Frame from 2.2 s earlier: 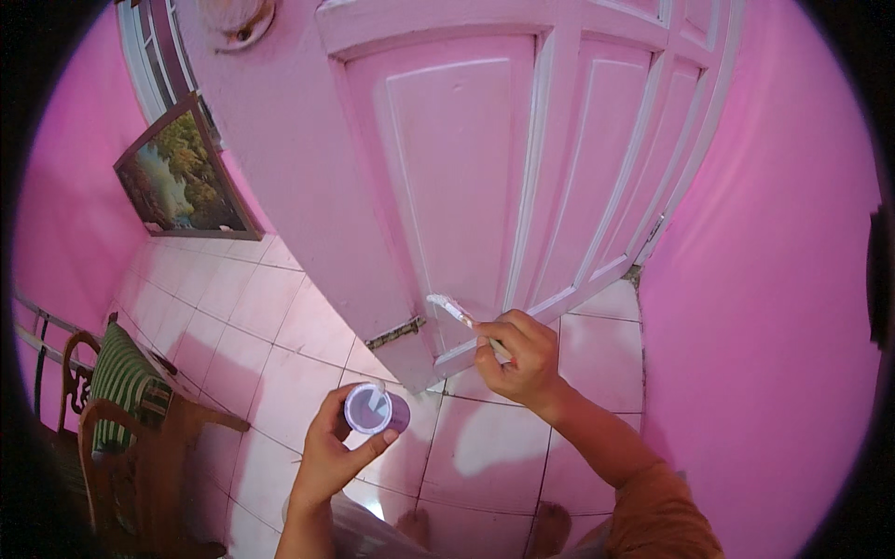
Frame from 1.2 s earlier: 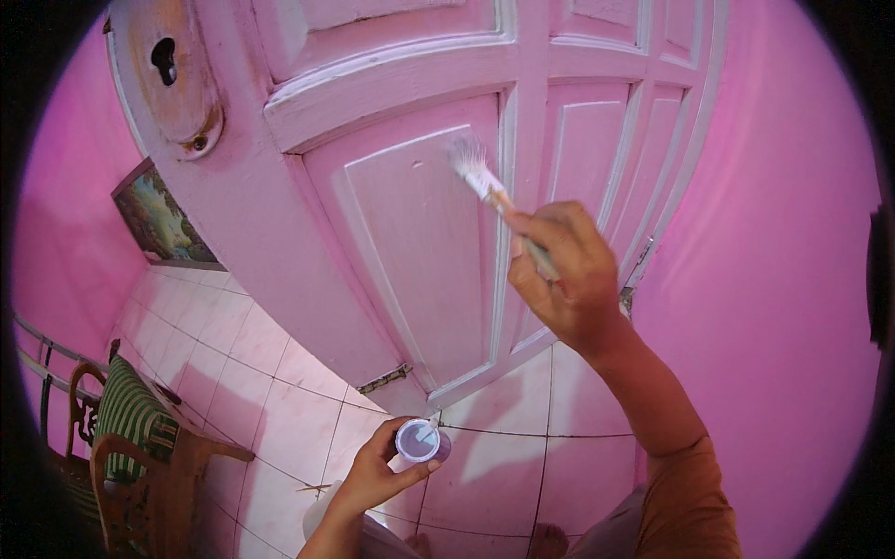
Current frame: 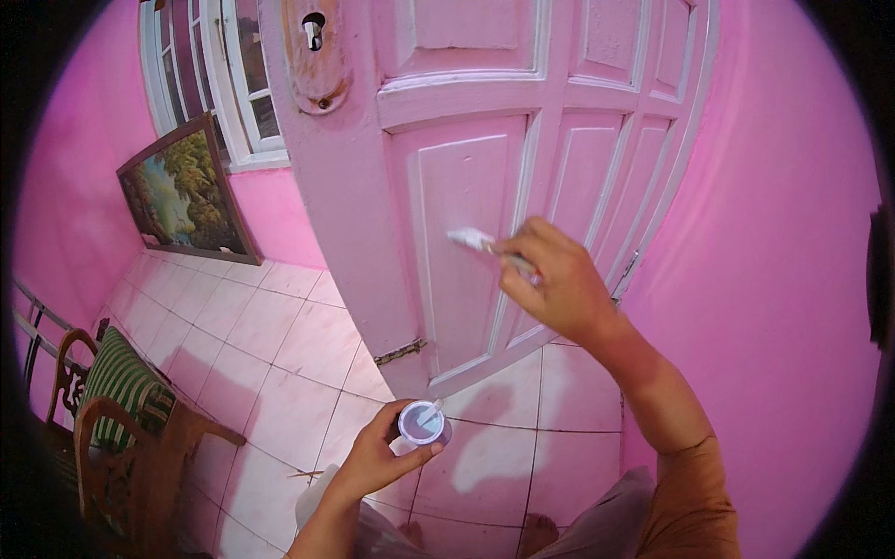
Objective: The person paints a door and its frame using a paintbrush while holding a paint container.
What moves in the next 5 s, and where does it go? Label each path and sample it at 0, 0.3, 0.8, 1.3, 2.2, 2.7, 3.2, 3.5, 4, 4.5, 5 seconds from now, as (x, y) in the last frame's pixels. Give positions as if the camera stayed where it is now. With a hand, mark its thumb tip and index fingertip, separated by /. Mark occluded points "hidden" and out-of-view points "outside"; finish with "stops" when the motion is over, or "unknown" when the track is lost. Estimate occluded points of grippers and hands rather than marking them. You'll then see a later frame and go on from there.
paintbrush with wooden handle: (491, 247) (473, 169) (467, 256) (450, 252) (512, 289) (550, 308) (640, 364) (704, 361) (743, 335) (747, 388) (756, 398)
small plastic paint cup: (424, 425) (422, 424) (416, 424) (423, 423) (416, 428) (426, 412) (437, 407) hidden hidden hidden hidden
left hand: (440, 450)/(422, 405) (440, 451)/(422, 406) (433, 451)/(415, 407) (439, 447)/(422, 405) (433, 451)/(416, 410) (442, 438)/(425, 392) (478, 485)/(427, 353) unknown
right hand: (508, 273)/(504, 253) (490, 211)/(485, 183) (475, 275)/(474, 255) (462, 296)/(452, 271) (521, 314)/(519, 291) (561, 320)/(556, 309) (650, 368)/(642, 367) (707, 346)/(696, 357) (752, 315)/(742, 334) (759, 360)/(745, 378) (767, 378)/(751, 394)

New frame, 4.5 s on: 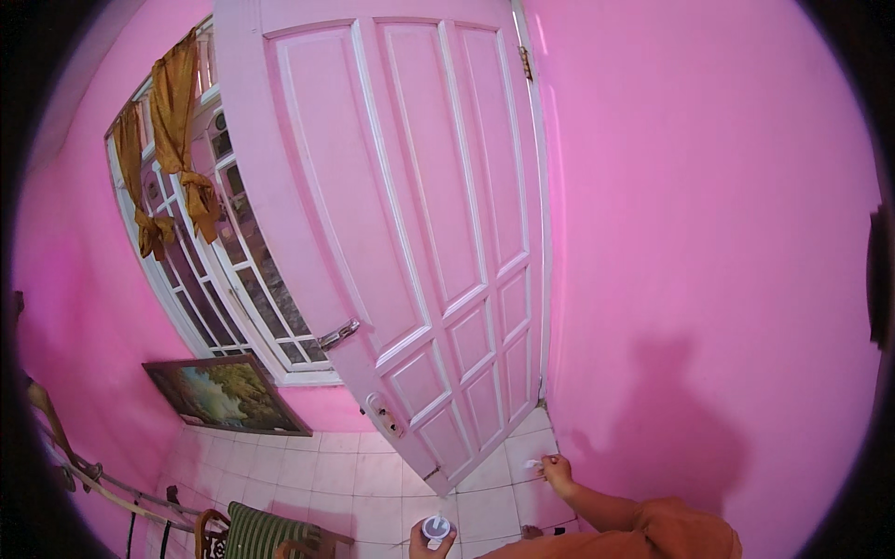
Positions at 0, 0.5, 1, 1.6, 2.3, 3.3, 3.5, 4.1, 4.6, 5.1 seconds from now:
paintbrush with wooden handle: (540, 463) (539, 466) (536, 478) (551, 474) (531, 464) (510, 302) (506, 289) (510, 309) (514, 316) (546, 401)
small plastic paint cup: (436, 530) (428, 543) (422, 554) outside outside (414, 498) (421, 490) (429, 474) (427, 480) (418, 494)
left hand: (453, 531)/(434, 519) (444, 545)/(422, 533) (441, 557)/(414, 544) outside/(401, 558) outside (434, 499)/(407, 493) (441, 489)/(416, 484) (448, 475)/(423, 469) (446, 481)/(420, 474) (436, 497)/(411, 484)
right hand: (541, 454)/(541, 459) (540, 461)/(540, 465) (542, 469)/(541, 472) (555, 467)/(553, 469) (536, 456)/(535, 459) (514, 302)/(514, 302) (511, 288)/(511, 288) (514, 309)/(514, 309) (521, 318)/(519, 317) (553, 395)/(551, 400)

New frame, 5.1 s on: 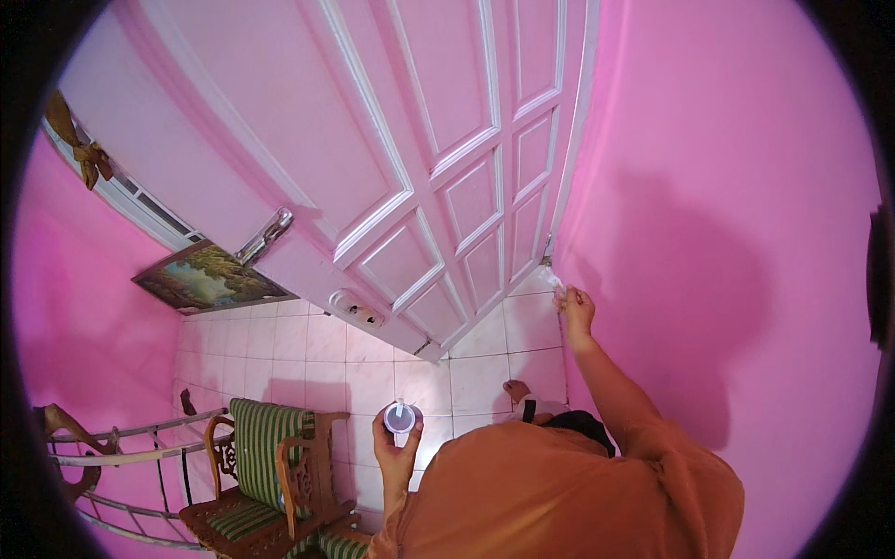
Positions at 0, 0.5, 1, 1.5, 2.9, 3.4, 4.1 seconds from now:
paintbrush with wooden handle: (559, 288) (548, 331) (527, 345) (483, 361) (463, 366) (476, 366) (475, 369)
small plastic paint cup: (400, 421) (402, 444) (405, 456) (404, 462) (400, 457) (403, 450) (399, 449)
left hand: (421, 425)/(392, 407) (421, 450)/(394, 430) (424, 462)/(396, 442) (422, 466)/(395, 449) (414, 463)/(389, 445) (416, 454)/(393, 437) (417, 456)/(390, 437)
right hand: (569, 284)/(565, 286) (559, 326)/(555, 330) (540, 342)/(534, 344) (496, 365)/(492, 361) (477, 366)/(471, 365) (486, 366)/(479, 366) (488, 368)/(480, 367)

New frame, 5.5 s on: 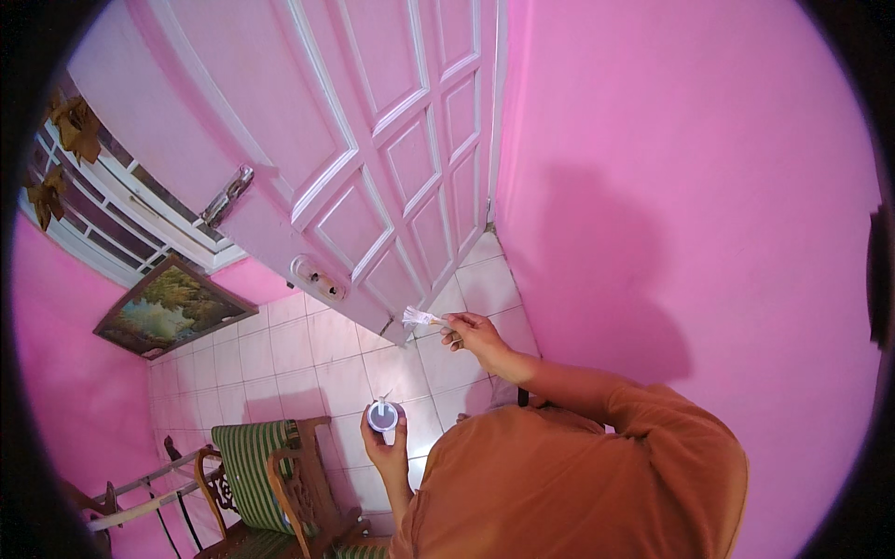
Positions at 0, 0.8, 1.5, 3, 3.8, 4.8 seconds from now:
paintbrush with wooden handle: (436, 321) (401, 341) (338, 385) outside (251, 273) (309, 310)
small plastic paint cup: (383, 418) (375, 447) (375, 516) outside outside outside
pink paneled door: (387, 91) (387, 91) (387, 91) (387, 91) (420, 68) (426, 144)
left hand: (403, 421)/(370, 407) (392, 445)/(359, 438) (382, 507)/(361, 517) outside outside outside
right hand: (451, 319)/(443, 320) (412, 343)/(411, 339) (343, 388)/(348, 378) outside (261, 276)/(265, 261) (315, 312)/(322, 295)

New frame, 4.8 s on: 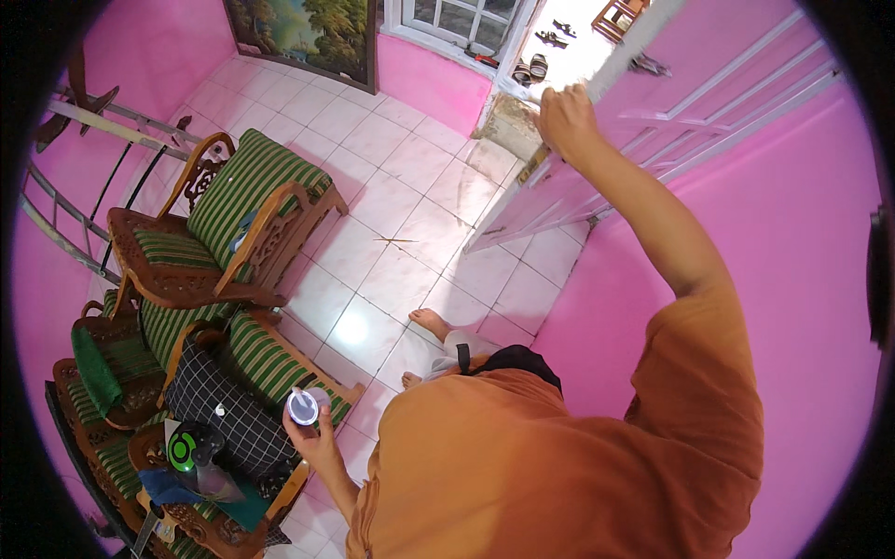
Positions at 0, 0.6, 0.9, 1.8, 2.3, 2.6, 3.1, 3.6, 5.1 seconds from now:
paintbrush with wooden handle: (533, 106) (613, 242) (635, 267) (507, 274) (404, 271) (336, 313) (247, 479) outside outside
small plastic paint cup: (305, 409) (317, 394) (323, 386) (295, 423) (301, 484) (313, 521) outside outside outside
pink paneled door: (664, 126) (694, 203) (711, 217) (730, 216) (730, 216) hidden hidden hidden hidden
left hand: (324, 407)/(291, 397) (336, 398)/(308, 381) (343, 393)/(314, 373) (315, 425)/(282, 413) (315, 476)/(289, 481) (317, 510)/(300, 521) outside outside outside
right hand: (536, 112)/(553, 110) (611, 262)/(636, 244) (626, 288)/(656, 264) (491, 287)/(514, 281) (401, 286)/(417, 272) (342, 326)/(350, 309) (260, 488)/(261, 476) outside outside

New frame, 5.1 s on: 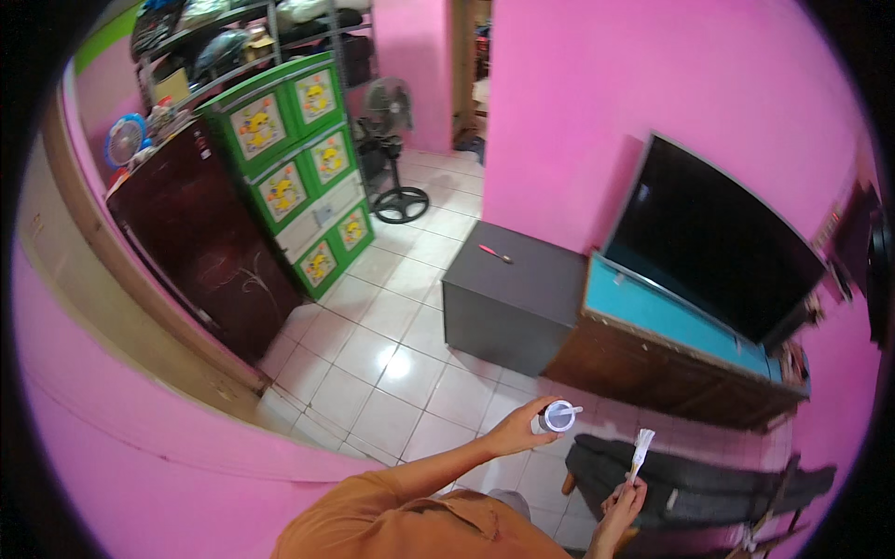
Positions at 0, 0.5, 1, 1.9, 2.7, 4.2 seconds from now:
paintbrush with wooden handle: (635, 468) (556, 307) (475, 264) (388, 214) (420, 175) (462, 150)
small plastic paint cup: (555, 418) (466, 331) (397, 312) (309, 248) (350, 173) (436, 139)
left hand: (556, 435)/(560, 400) (480, 341)/(462, 316) (411, 315)/(388, 305) (318, 253)/(307, 242) (353, 174)/(353, 171) (433, 142)/(441, 137)
right hand: (631, 481)/(626, 479) (564, 316)/(558, 319) (485, 267)/(482, 271) (388, 217)/(389, 220) (416, 178)/(417, 182) (455, 152)/(457, 153)

